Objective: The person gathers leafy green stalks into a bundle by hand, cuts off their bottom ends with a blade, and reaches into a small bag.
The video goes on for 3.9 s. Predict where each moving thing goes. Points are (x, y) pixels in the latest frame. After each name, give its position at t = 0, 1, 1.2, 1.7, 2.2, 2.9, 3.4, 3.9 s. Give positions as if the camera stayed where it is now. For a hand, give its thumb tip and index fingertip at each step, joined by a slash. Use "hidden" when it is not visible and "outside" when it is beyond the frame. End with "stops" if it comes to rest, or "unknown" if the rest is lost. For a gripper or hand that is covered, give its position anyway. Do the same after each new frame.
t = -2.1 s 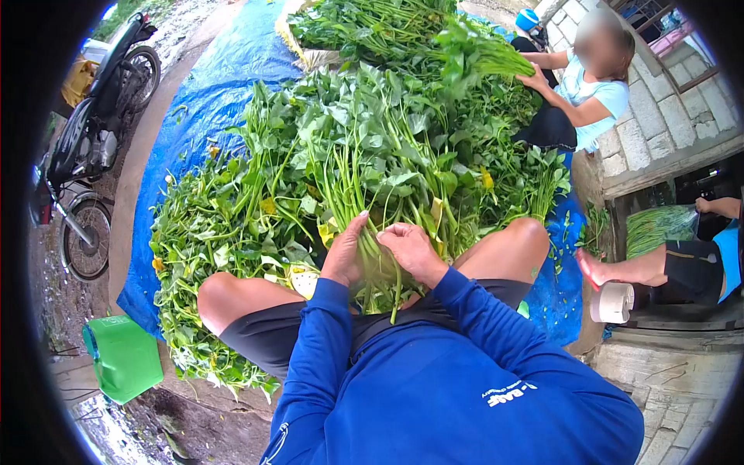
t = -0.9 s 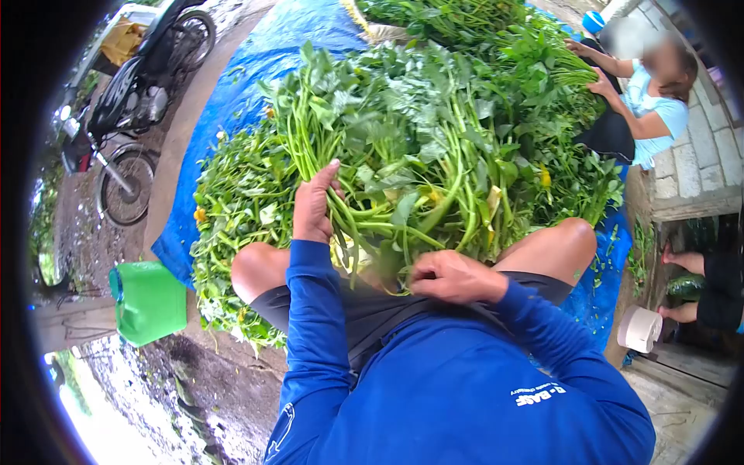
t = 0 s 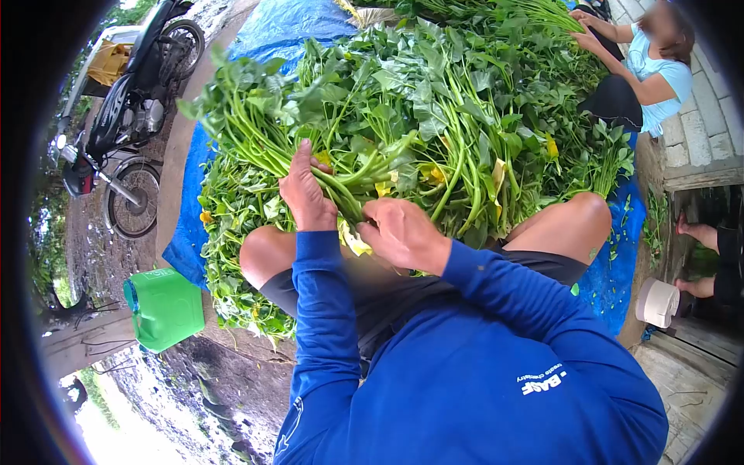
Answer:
bundle of leafy green stalks: (270, 151) (277, 144) (274, 150) (268, 151) (254, 161) (265, 156) (294, 145) (326, 138)
leafy green stalk: hidden hidden hidden hidden (466, 148) (459, 140) (463, 122) (430, 104)
left hand: (305, 143)/(309, 159) (318, 144)/(321, 155) (308, 145)/(309, 159) (297, 142)/(296, 154) (281, 154)/(282, 163) (292, 154)/(292, 165) (325, 151)/(325, 164) (360, 153)/(357, 167)
right hand: (364, 231)/(370, 220) (344, 198)/(352, 196) (372, 268)/(384, 266) (382, 245)/(379, 240) (369, 218)/(361, 219) (459, 153)/(471, 158) (479, 123)/(466, 127) (469, 153)/(450, 137)

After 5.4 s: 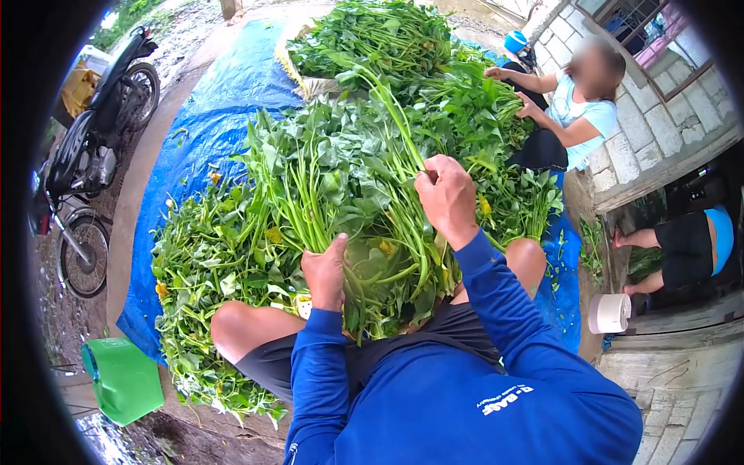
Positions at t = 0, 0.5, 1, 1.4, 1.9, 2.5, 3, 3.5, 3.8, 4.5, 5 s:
bundle of leafy green stalks: (312, 219) (327, 224) (300, 220) (311, 217) (311, 216) (318, 214) (347, 209) (350, 231) (333, 218) (342, 220) (351, 218)
leafy green stalk: (412, 149) (338, 225) hidden hidden hidden hidden hidden hidden hidden hidden hidden
leafy green stalk: hidden hidden (409, 176) (420, 144) (422, 143) (424, 146) (390, 182) (360, 232) hidden hidden hidden
left hand: (344, 237)/(339, 239) (351, 233)/(355, 237) (333, 238)/(330, 248) (341, 236)/(338, 247) (343, 236)/(339, 242) (350, 237)/(347, 239) (378, 222)/(378, 230) (383, 254)/(383, 256) (366, 242)/(362, 240) (375, 249)/(359, 246) (380, 248)/(363, 246)
right hand: (422, 175)/(428, 169) (355, 251)/(355, 253) (415, 197)/(417, 196) (432, 159)/(435, 158) (443, 159)/(439, 163) (445, 185)/(445, 181) (409, 218)/(416, 215) (379, 270)/(381, 275) (374, 236)/(377, 231) (347, 199)/(356, 203) (367, 190)/(375, 188)

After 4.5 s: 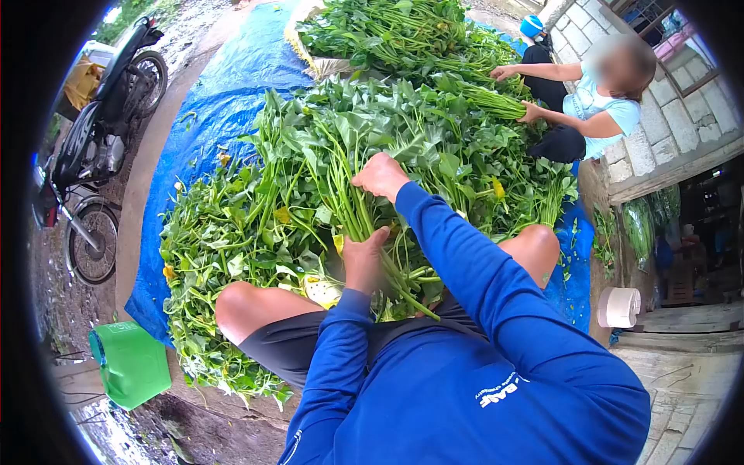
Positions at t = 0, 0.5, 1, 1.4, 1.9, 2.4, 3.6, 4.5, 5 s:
bundle of leafy green stalks: (351, 200) (360, 198) (364, 196) (336, 191) (308, 197) (329, 193) (341, 192) (347, 211) (309, 201)
leafy green stalk: hidden hidden hidden hidden hidden (472, 184) (499, 168) (370, 225) hidden
left hand: (384, 230)/(369, 226) (390, 229)/(372, 227) (397, 231)/(380, 226) (367, 224)/(368, 220) (345, 217)/(345, 226) (361, 219)/(360, 233) (374, 219)/(370, 231) (375, 219)/(372, 217) (348, 213)/(351, 218)
right hand: (356, 179)/(366, 182) (377, 169)/(385, 168) (385, 168)/(392, 167) (355, 196)/(361, 175) (471, 195)/(468, 193) (480, 197)/(480, 197) (512, 199)/(501, 199) (403, 258)/(403, 262) (420, 287)/(421, 284)

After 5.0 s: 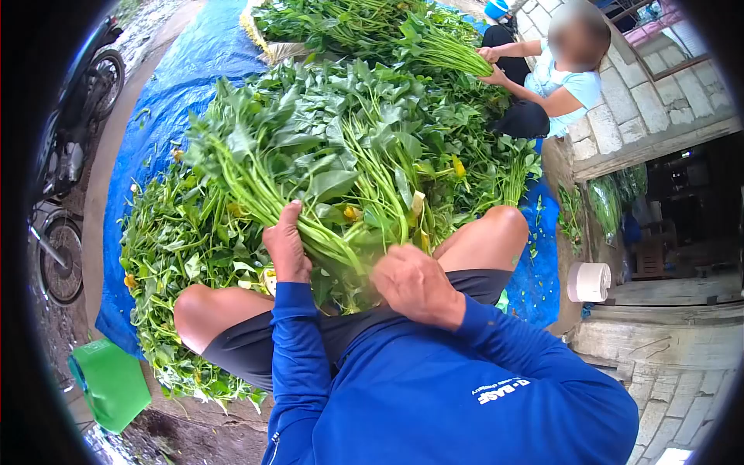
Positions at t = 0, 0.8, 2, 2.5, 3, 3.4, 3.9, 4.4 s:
bundle of leafy green stalks: (258, 192) (291, 187) (278, 187) (277, 188) (278, 184) (269, 191) (268, 190) (267, 185)
long leafy green stalk: hidden hidden hidden (394, 156) (401, 157) (416, 126) (475, 51) (515, 40)
left hand: (299, 201)/(303, 206) (329, 216)/(321, 210) (313, 209)/(315, 216) (314, 214)/(312, 213) (316, 210)/(316, 210) (309, 215)/(307, 211) stops
right hand: (380, 276)/(381, 273) (309, 180)/(307, 181) (414, 155)/(412, 158) (398, 173)/(405, 174) (407, 184)/(417, 186) (443, 131)/(446, 127) (524, 47)/(522, 55) (575, 33)/(570, 45)

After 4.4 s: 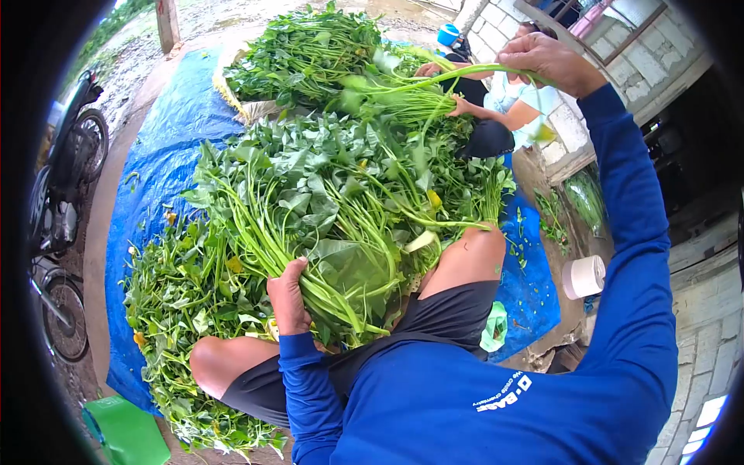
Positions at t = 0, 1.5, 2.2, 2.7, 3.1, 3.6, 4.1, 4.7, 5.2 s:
bundle of leafy green stalks: (263, 238) (291, 242) (285, 245) (246, 238) (250, 226) (253, 226) (251, 227) (220, 246) (217, 256)
long leafy green stalk: (453, 74) (328, 249) (312, 274) hidden hidden hidden hidden hidden hidden
left hand: (300, 261)/(298, 259) (325, 256)/(327, 256) (318, 260)/(319, 262) (282, 256)/(283, 261) (280, 258)/(294, 255) (281, 255)/(295, 254) (281, 254)/(295, 251) (253, 256)/(258, 257) (246, 265)/(251, 266)
right hand: (504, 53)/(502, 65) (344, 253)/(340, 255) (339, 283)/(339, 282) (417, 280)/(420, 272) (311, 249)/(303, 242) (311, 243)/(307, 236) (322, 241)/(321, 239) (363, 287)/(366, 283) (341, 306)/(342, 314)

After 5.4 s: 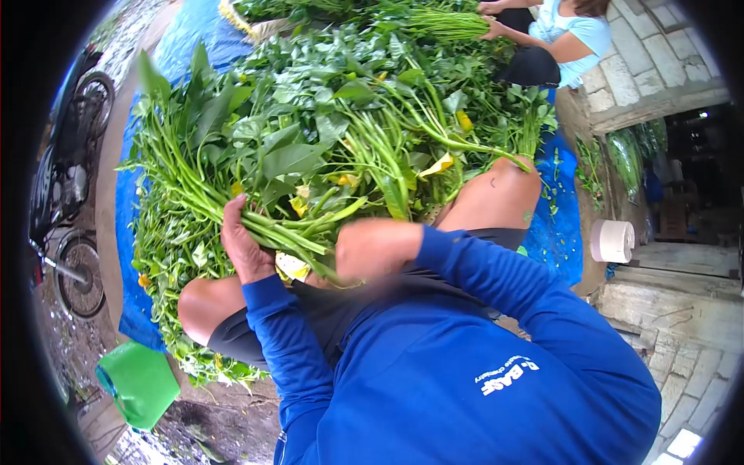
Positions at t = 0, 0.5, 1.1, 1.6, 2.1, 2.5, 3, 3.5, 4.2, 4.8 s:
bundle of leafy green stalks: (195, 186) (219, 173) (233, 171) (242, 163) (247, 165) (248, 161) (251, 160) (256, 156) (295, 170) (263, 165)
curved leafy green stalk: (456, 143) (453, 138) (442, 91) (451, 67) (450, 78) (460, 75) (473, 88) (444, 64) (349, 185) hidden
left hand: (236, 195)/(241, 197) (253, 186)/(258, 192) (265, 190)/(271, 199) (278, 187)/(283, 195) (283, 188)/(288, 195) (283, 188)/(289, 194) (286, 189)/(291, 197) (298, 181)/(300, 188) (321, 178)/(332, 179) (303, 174)/(305, 179)
right hand: (344, 271)/(353, 273) (464, 150)/(462, 146) (460, 97)/(461, 107) (488, 83)/(475, 94) (470, 107)/(466, 96) (493, 99)/(480, 100) (495, 110)/(481, 108) (477, 118)/(464, 114) (378, 204)/(377, 224) (373, 232)/(367, 244)

